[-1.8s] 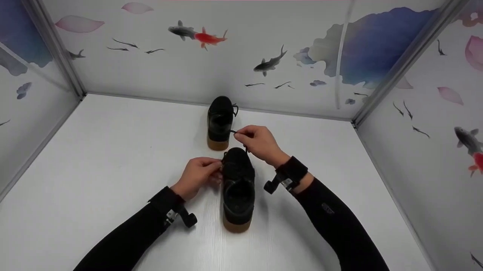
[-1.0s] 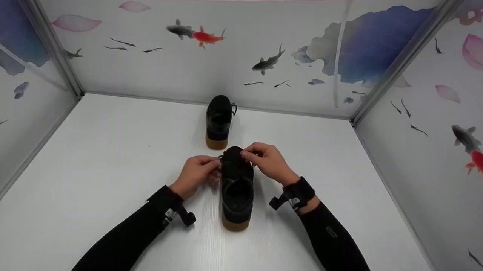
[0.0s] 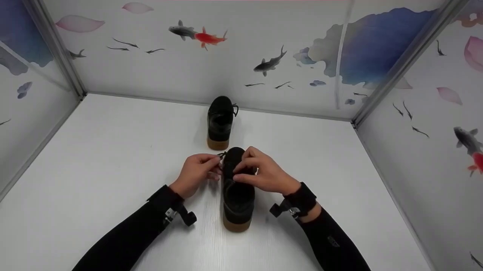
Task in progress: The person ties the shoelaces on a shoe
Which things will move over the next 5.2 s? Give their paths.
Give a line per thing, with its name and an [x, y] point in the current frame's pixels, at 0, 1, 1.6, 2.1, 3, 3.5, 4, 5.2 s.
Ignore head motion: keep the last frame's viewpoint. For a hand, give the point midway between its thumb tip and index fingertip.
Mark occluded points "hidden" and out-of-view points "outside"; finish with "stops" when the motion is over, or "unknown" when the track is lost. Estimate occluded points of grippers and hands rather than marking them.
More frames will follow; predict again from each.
right hand: [238, 177] [235, 178] [234, 178] [238, 174] [239, 171] [240, 170] [239, 170] [245, 167]

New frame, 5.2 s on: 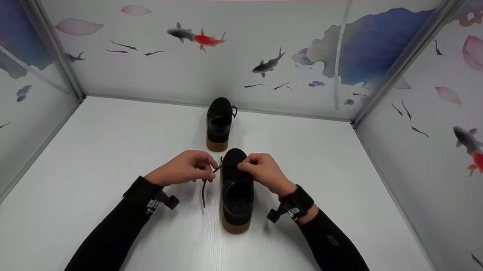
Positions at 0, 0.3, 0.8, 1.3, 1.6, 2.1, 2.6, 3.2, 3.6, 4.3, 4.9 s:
black shoelace: [229, 168] [230, 168] [230, 167] [229, 167] [229, 167] [229, 167] [230, 168] [232, 170] [235, 171] [237, 172] [239, 174]
left hand: [220, 173] [220, 170] [215, 169] [214, 171] [215, 172] [216, 169] [218, 167] [222, 169] [228, 174] [236, 179] [240, 182]

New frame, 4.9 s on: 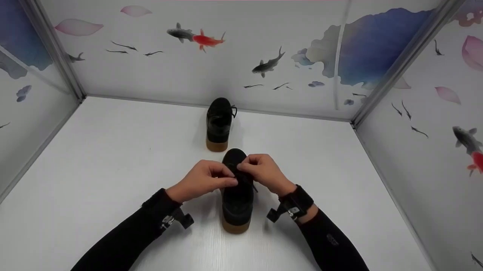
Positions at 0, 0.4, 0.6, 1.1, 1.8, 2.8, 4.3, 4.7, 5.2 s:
left hand: [239, 182] [237, 179] [233, 174] [231, 171] [240, 171] [238, 174] [233, 183] stops
right hand: [243, 169] [243, 169] [243, 169] [244, 165] [244, 168] [241, 194] [260, 186] [260, 181] [255, 177]

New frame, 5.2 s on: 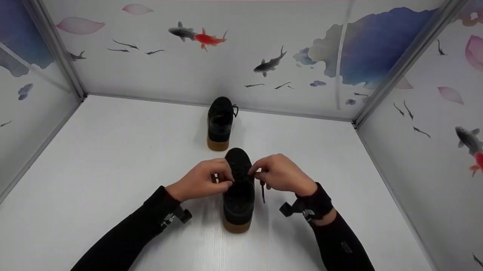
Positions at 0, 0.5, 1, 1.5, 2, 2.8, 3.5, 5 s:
left hand: [234, 184] [234, 184] [236, 185] [236, 184] [238, 177] stops
right hand: [257, 177] [256, 172] [251, 172] [248, 170] [248, 170] [246, 171] [244, 174] [243, 175]

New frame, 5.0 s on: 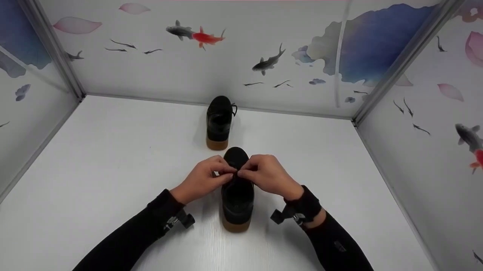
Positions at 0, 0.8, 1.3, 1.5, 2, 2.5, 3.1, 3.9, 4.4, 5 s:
left hand: [239, 174] [239, 175] [235, 174] [233, 174] [229, 173] stops
right hand: [243, 174] [244, 175] [246, 173] [246, 174] [247, 174] [248, 174] [247, 173] [249, 173] [252, 170] [242, 176]

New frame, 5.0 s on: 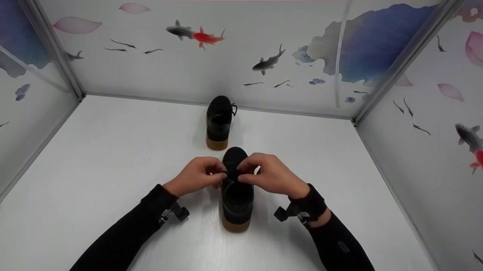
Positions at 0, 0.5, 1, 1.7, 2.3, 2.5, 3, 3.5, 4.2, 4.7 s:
right hand: [242, 175] [239, 175] [247, 171] [253, 171] [257, 171] [257, 171] [252, 173] [256, 174] [251, 170] [255, 171]

